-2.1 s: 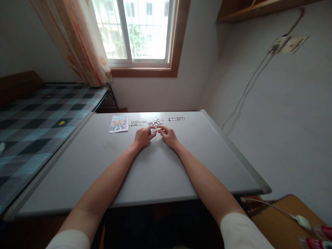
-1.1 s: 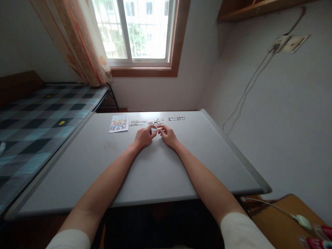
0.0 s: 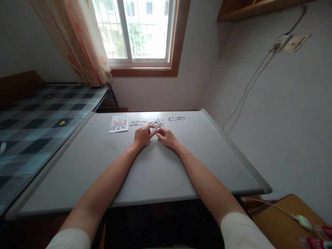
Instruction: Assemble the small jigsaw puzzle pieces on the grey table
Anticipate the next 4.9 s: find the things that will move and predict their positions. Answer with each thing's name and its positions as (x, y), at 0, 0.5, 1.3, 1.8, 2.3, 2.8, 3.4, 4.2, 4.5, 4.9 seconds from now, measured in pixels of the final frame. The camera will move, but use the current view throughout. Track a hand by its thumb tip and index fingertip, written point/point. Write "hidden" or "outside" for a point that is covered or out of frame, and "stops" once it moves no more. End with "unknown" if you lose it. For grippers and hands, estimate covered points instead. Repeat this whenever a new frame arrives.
right hand: (157, 134)/(156, 135) (157, 134)/(156, 135) (157, 134)/(156, 135) (157, 134)/(157, 135) (157, 134)/(157, 135) (158, 133)/(158, 134) (160, 131)/(158, 128) stops

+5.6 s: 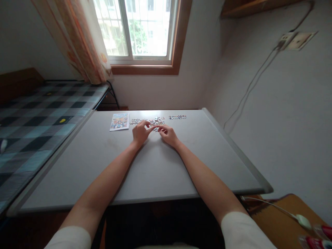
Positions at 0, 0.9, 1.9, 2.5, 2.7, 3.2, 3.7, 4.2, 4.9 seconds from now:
left hand: (155, 126)/(150, 126) (153, 127)/(154, 124) (157, 130)/(154, 132) (157, 130)/(153, 132) (157, 130)/(153, 132) (155, 128)/(154, 129) (153, 128)/(153, 128) (153, 127)/(153, 126) (154, 128)/(152, 125)

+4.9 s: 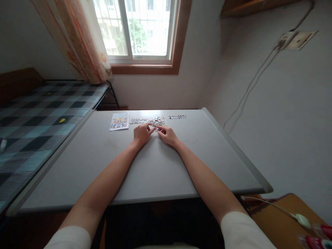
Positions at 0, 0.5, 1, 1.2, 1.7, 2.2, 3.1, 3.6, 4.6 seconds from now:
right hand: (159, 132)/(155, 127) (160, 132)/(155, 132) (162, 133)/(158, 137) stops

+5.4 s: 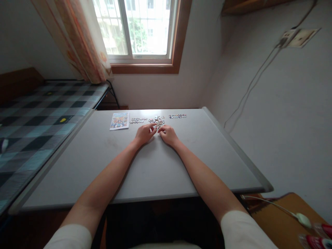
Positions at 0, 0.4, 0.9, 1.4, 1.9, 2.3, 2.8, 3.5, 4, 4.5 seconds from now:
right hand: (161, 131)/(158, 134) (162, 132)/(159, 134) (163, 131)/(160, 133) (163, 127)/(161, 127) stops

